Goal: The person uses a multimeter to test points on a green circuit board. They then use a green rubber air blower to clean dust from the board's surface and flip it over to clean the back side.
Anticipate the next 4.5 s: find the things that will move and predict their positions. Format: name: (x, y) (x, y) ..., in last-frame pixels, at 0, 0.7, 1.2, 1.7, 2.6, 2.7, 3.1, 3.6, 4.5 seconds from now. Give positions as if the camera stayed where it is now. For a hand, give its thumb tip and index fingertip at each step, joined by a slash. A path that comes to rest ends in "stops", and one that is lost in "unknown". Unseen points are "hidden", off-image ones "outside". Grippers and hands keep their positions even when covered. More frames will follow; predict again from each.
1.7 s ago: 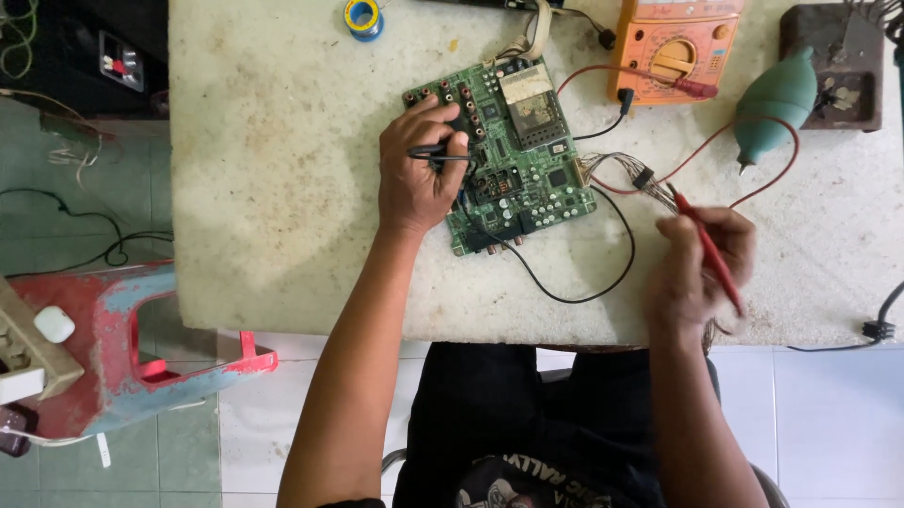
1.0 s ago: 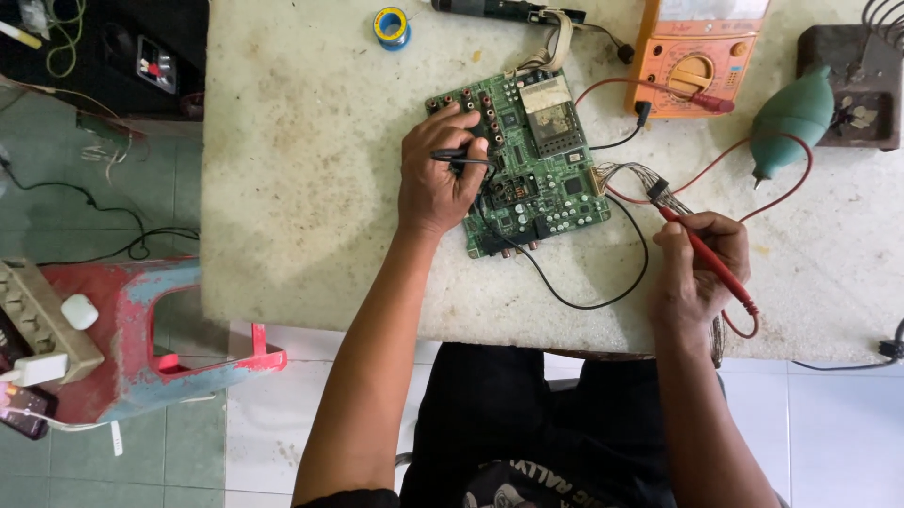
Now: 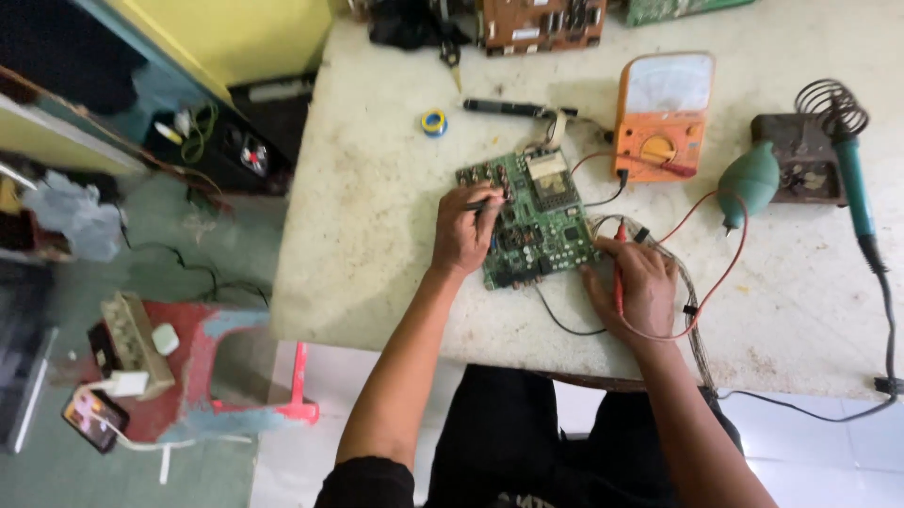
green circuit board with RCA jacks and attached cables: (527, 217) (527, 217) (528, 219) (511, 207) (487, 140) (507, 94) (519, 105) (521, 104) (484, 117)
red multimeter probe: (619, 268) (701, 279) (718, 286) (672, 251) (665, 246) stops
black multimeter probe: (479, 206) (661, 266) (695, 254) (654, 255) (582, 249) stops
left hand: (501, 200)/(502, 199) (612, 282)/(609, 281) (518, 293)/(508, 259) (479, 265)/(460, 228) (434, 170)/(416, 199) (449, 130)/(433, 159) (472, 126)/(475, 134) (467, 125)/(471, 124) (413, 146)/(419, 140)
right hand: (587, 272)/(596, 247) (705, 259)/(685, 256) (721, 252)/(712, 250) (645, 244)/(689, 199) (639, 224)/(625, 188) (606, 141)/(625, 91) (564, 126)/(572, 107) (565, 125)/(568, 109) (569, 178)/(552, 146)

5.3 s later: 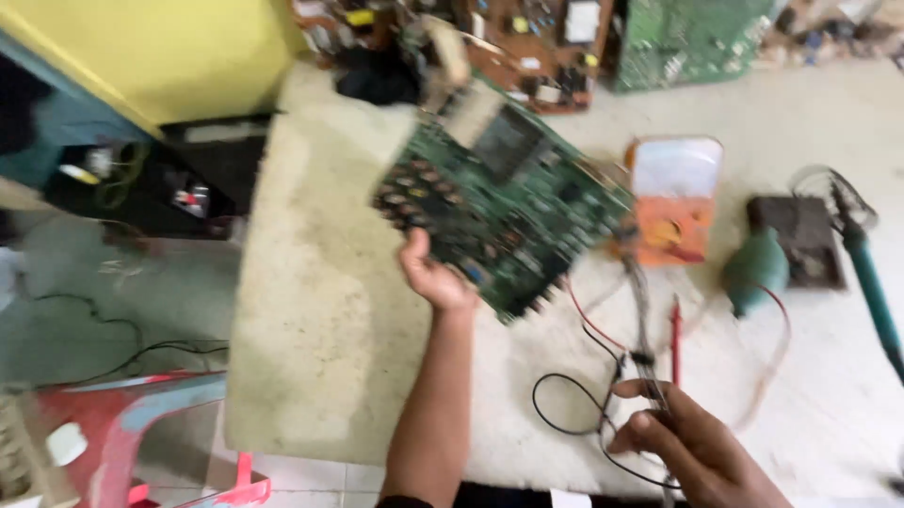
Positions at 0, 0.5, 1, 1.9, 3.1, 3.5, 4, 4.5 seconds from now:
green circuit board with RCA jacks and attached cables: (501, 200) (461, 185) (464, 194) (489, 200) stops
green rubber air blower: (754, 271) (754, 271) (742, 262) hidden (561, 234) (578, 244) (577, 245) (578, 253)
left hand: (419, 236)/(427, 209) (408, 239)/(403, 218) (420, 241)/(398, 213) (457, 224)/(458, 200) (457, 223)/(456, 205) (463, 228)/(457, 199) (462, 227)/(459, 201) (461, 227)/(451, 188)
right hand: (642, 413)/(618, 382) (778, 290)/(805, 264) (726, 265)/(773, 236) unknown

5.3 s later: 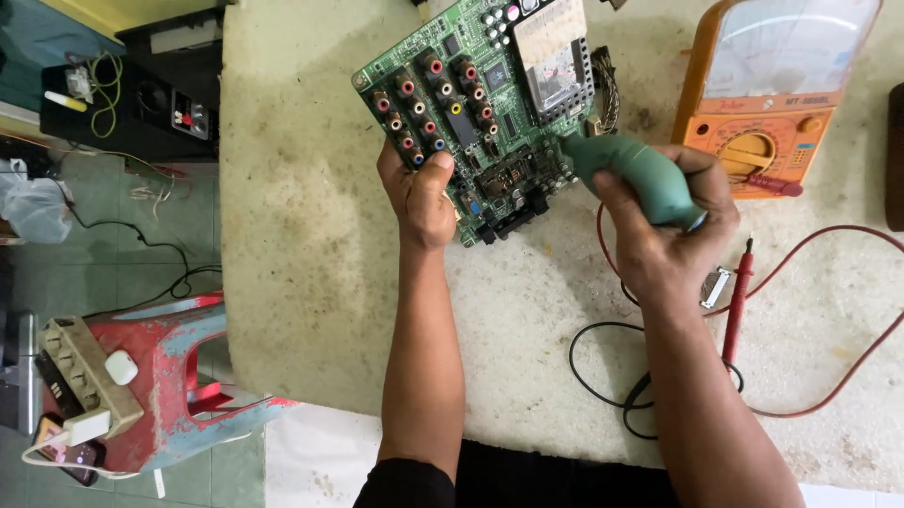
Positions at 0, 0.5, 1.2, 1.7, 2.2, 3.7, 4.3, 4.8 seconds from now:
green circuit board with RCA jacks and attached cables: (483, 116) (482, 117) (482, 115) (482, 116) (482, 115) (482, 117) (494, 115) (519, 119)
green rubber air blower: (634, 176) (661, 188) (648, 180) (665, 187) (663, 189) (567, 208) (540, 291) (594, 236)
left hand: (442, 154)/(437, 118) (442, 155)/(426, 105) (442, 155)/(437, 127) (442, 156)/(437, 125) (441, 154)/(437, 139) (459, 145)/(450, 128) (416, 165)/(427, 99) (433, 208)/(469, 133)
right hand: (602, 178)/(655, 163) (629, 183)/(677, 181) (620, 178)/(671, 171) (630, 182)/(678, 180) (626, 187)/(671, 179) (536, 217)/(576, 180) (510, 327)/(559, 267) (580, 269)/(612, 211)

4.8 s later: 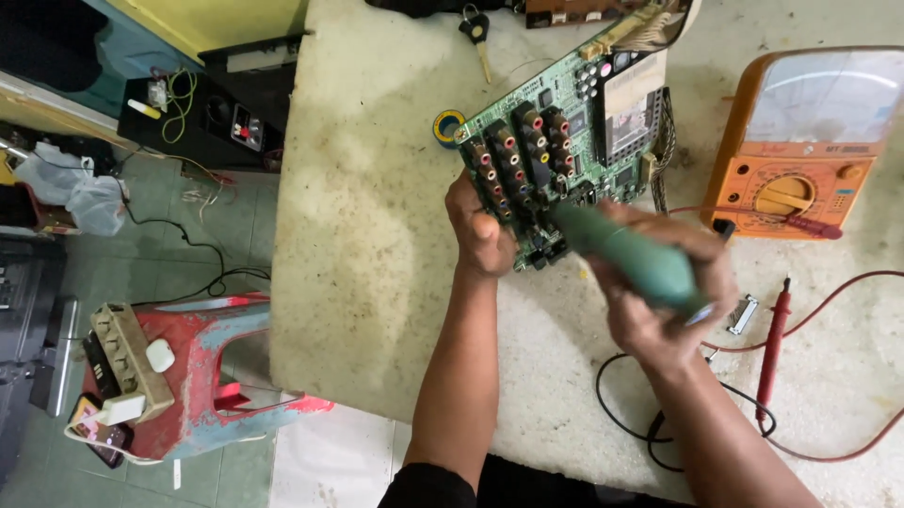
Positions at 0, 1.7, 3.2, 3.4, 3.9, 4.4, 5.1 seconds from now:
green circuit board with RCA jacks and attached cables: (568, 148) (545, 160) (524, 158) (530, 155) (528, 154) (535, 152) (538, 152)
green rubber air blower: (633, 257) outside (590, 92) (599, 46) (608, 119) (606, 172) (619, 186)
left hand: (483, 222)/(519, 158) (465, 225)/(502, 121) (454, 222)/(496, 124) (456, 223)/(497, 130) (454, 225)/(496, 128) (447, 230)/(497, 138) (441, 230)/(491, 143)
right hand: (618, 286)/(651, 235) outside (540, 71)/(572, 77) (538, 12)/(582, 44) (571, 102)/(584, 101) (585, 151)/(607, 152) (603, 166)/(619, 165)

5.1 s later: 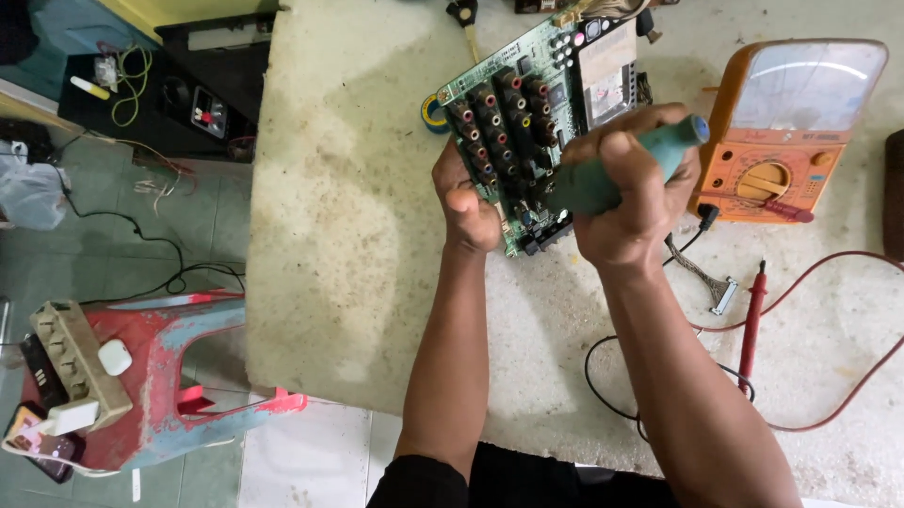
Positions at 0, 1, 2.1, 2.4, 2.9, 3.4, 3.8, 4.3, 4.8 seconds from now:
green circuit board with RCA jacks and attached cables: (548, 130) (539, 128) (503, 143) (512, 171) (525, 158) (505, 86) (518, 82) stops
green rubber air blower: (629, 165) (579, 154) (677, 183) (660, 223) (655, 214) (647, 198) (632, 210) stops
left hand: (448, 210)/(497, 121) (453, 190)/(492, 115) (407, 124)/(421, 100) (406, 148)/(406, 127) (403, 130)/(433, 77) (443, 115)/(428, 81) (447, 114)/(446, 90) (444, 111)/(443, 84) (452, 113)/(443, 85)
right hand: (614, 145)/(629, 144) (549, 136)/(574, 140) (671, 152)/(672, 130) (626, 216)/(621, 201) (616, 219)/(635, 225) (598, 187)/(621, 142) (585, 202)/(605, 155) stops

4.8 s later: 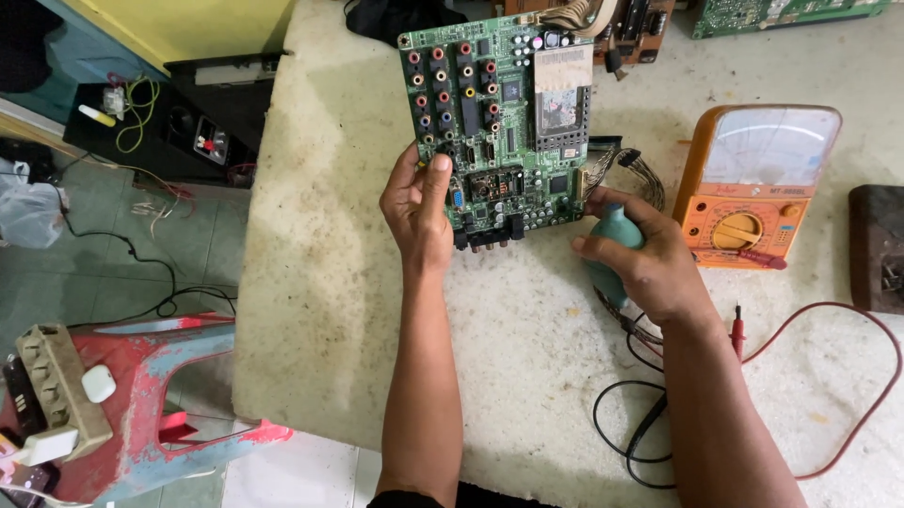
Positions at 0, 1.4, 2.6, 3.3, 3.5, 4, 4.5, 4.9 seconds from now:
green circuit board with RCA jacks and attached cables: (500, 133) (498, 133) (508, 179) (415, 227) (456, 161) (534, 154) stops
green rubber air blower: (613, 254) (614, 253) (615, 255) (568, 284) (633, 272) (627, 232) (616, 230) (617, 230)
left hand: (442, 160)/(435, 133) (443, 162)/(434, 134) (466, 277)/(472, 178) (498, 250)/(385, 138) (488, 220)/(335, 135) (499, 182)/(444, 133) (521, 187)/(440, 134) (532, 202)/(440, 136)
right hand: (570, 244)/(587, 201) (570, 244)/(587, 198) (569, 237)/(584, 195) (522, 290)/(522, 243) (611, 252)/(594, 223) (588, 232)/(619, 214) (580, 228)/(610, 212) (580, 229)/(610, 212)

